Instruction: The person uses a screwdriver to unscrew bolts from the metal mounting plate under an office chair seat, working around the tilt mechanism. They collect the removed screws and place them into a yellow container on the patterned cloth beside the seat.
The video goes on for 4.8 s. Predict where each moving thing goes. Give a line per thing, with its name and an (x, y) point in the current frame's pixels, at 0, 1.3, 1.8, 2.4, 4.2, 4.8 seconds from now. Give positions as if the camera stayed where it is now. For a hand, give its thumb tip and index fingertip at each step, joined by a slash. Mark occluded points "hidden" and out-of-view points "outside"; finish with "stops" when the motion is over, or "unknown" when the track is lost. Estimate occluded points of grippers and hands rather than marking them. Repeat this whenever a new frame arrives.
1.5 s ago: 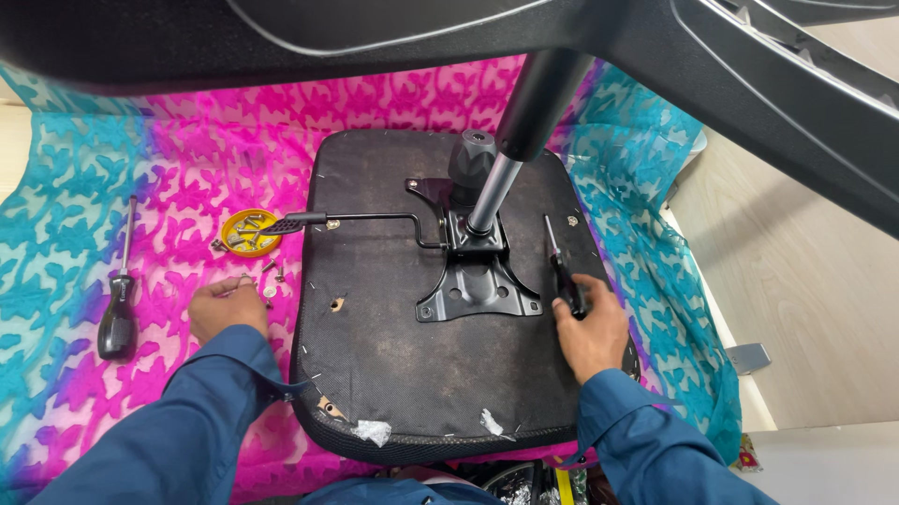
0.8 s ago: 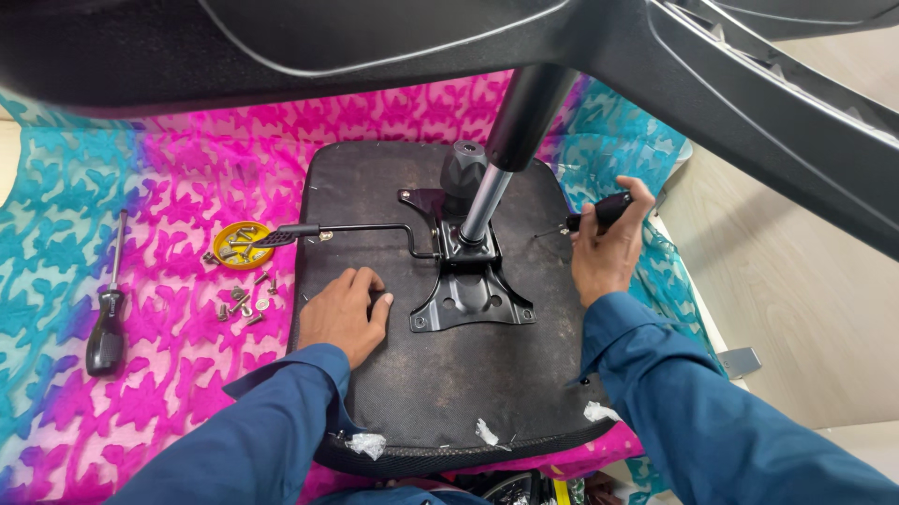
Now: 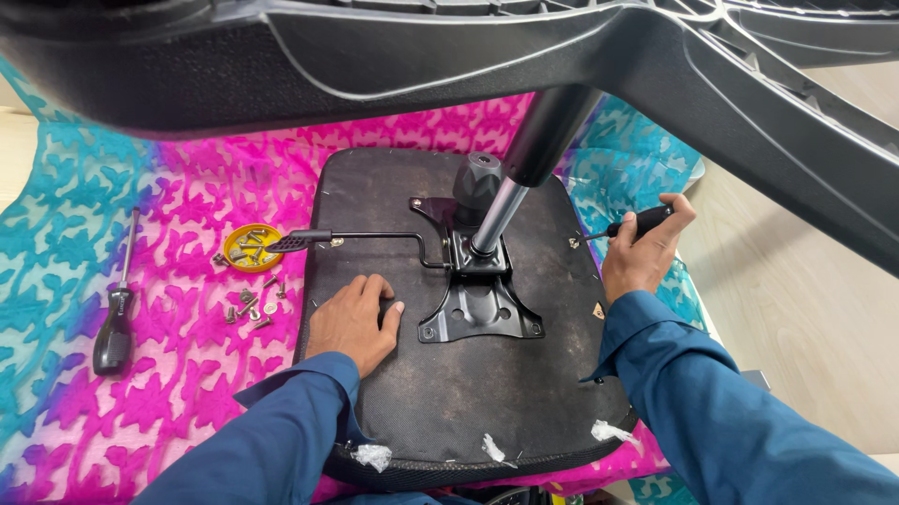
black-handled screwdriver: (628, 226) (622, 198) (625, 199) (619, 196) stops
right hand: (630, 213)/(664, 197) (638, 154)/(646, 147) (644, 161)/(661, 144) (643, 162)/(655, 139) (644, 154)/(652, 147) (641, 150)/(646, 133)

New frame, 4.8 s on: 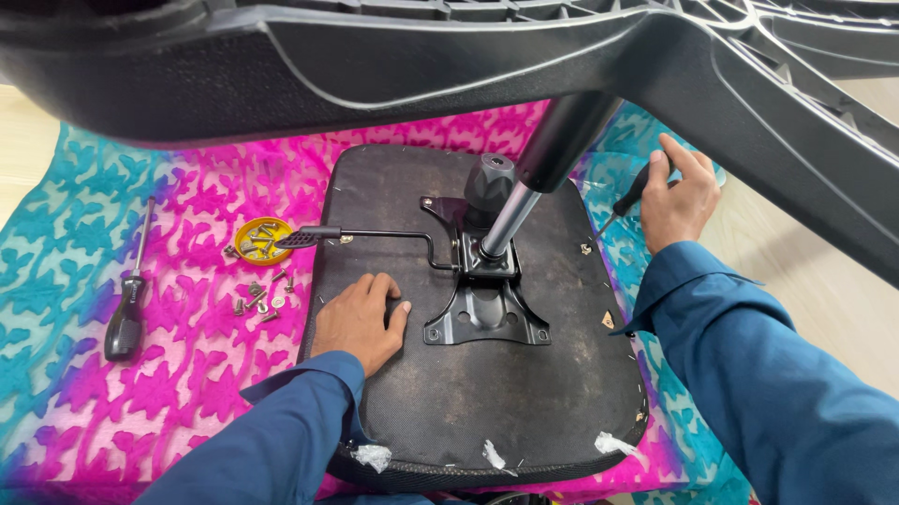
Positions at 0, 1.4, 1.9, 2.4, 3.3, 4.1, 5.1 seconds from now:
right hand: (659, 153)/(665, 135) (666, 157)/(671, 136) (663, 152)/(669, 133) (666, 151)/(668, 137) (676, 162)/(680, 148) (659, 149)/(664, 128) (665, 153)/(666, 138)

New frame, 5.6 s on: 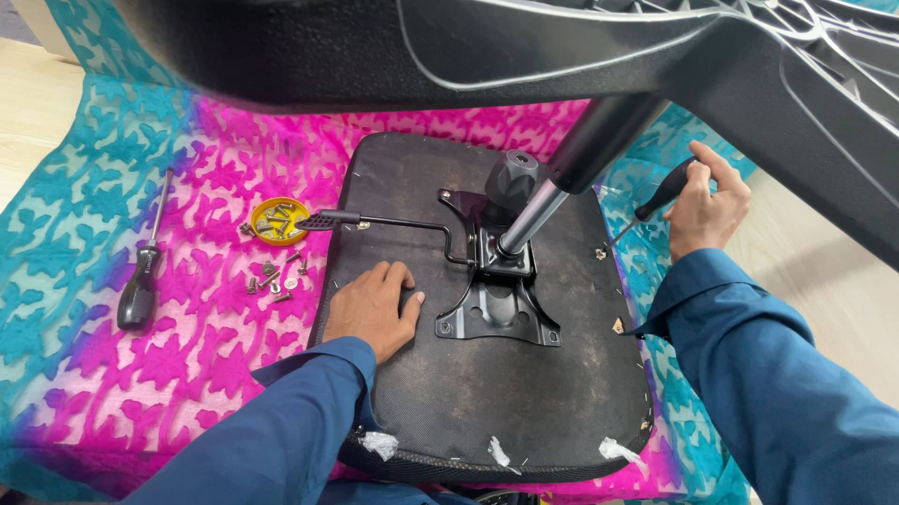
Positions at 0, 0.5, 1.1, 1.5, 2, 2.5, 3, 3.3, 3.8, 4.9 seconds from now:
right hand: (692, 165)/(691, 151) (696, 165)/(696, 152) (693, 154)/(694, 151) (680, 158)/(680, 146) (700, 165)/(695, 152) (694, 170)/(697, 157) (659, 187)/(684, 165) (657, 190)/(685, 167) (675, 195)/(710, 176) (683, 165)/(700, 141)

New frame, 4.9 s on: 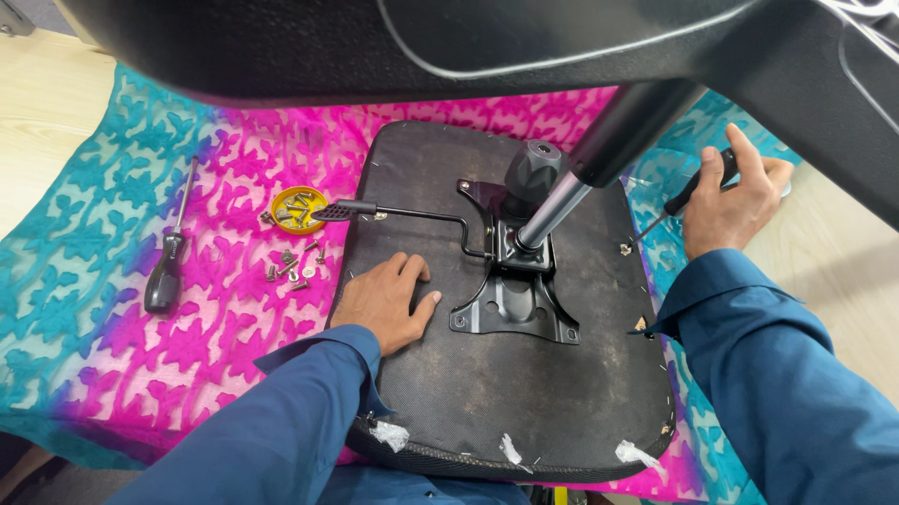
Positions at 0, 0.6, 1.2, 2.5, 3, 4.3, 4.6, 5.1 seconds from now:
right hand: (715, 157)/(734, 131) (730, 153)/(732, 139) (726, 157)/(730, 138) (721, 161)/(728, 148) (733, 158)/(737, 148) (743, 161)/(750, 144) stops

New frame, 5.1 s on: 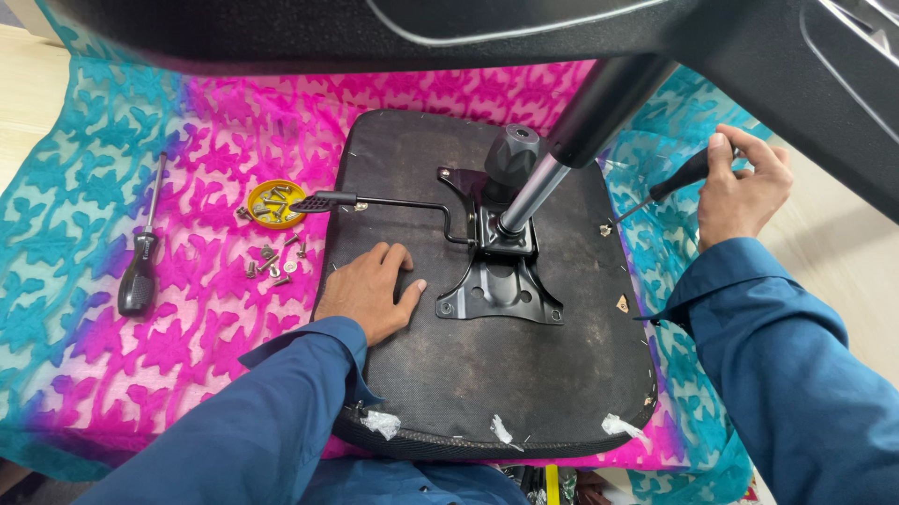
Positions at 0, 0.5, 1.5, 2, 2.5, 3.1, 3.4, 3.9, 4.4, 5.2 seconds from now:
black-handled screwdriver: (669, 185) (670, 189) (666, 180) (659, 181) (666, 183) (672, 196) (674, 192) (673, 202) (663, 211) (587, 275)
right hand: (717, 138)/(721, 126) (715, 138)/(718, 130) (715, 133)/(715, 119) (701, 133)/(706, 114) (713, 147)/(716, 127) (722, 156)/(723, 144) (718, 156)/(737, 136) (709, 182)/(734, 150) (686, 180)/(701, 169) (610, 243)/(618, 239)

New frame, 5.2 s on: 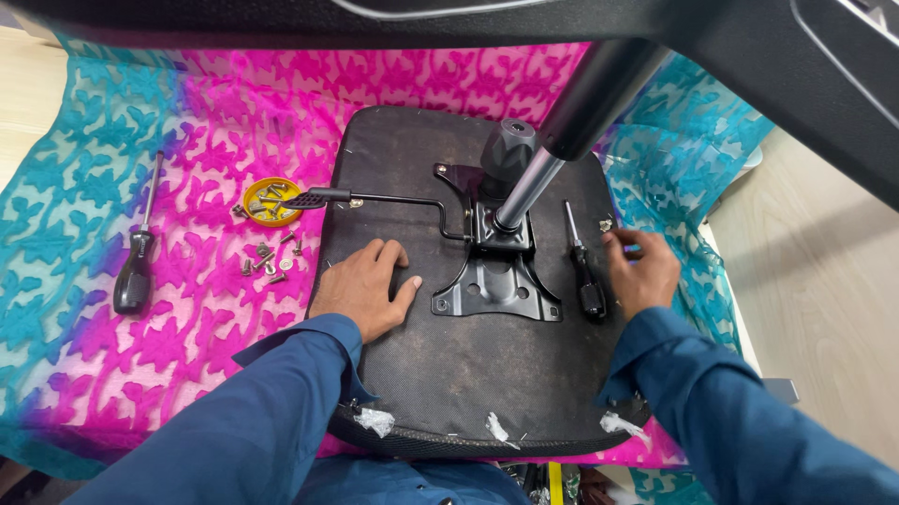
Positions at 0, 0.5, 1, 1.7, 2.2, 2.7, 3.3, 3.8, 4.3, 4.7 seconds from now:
right hand: (607, 238)/(615, 233) (605, 224)/(618, 219) (607, 230)/(604, 219) stops

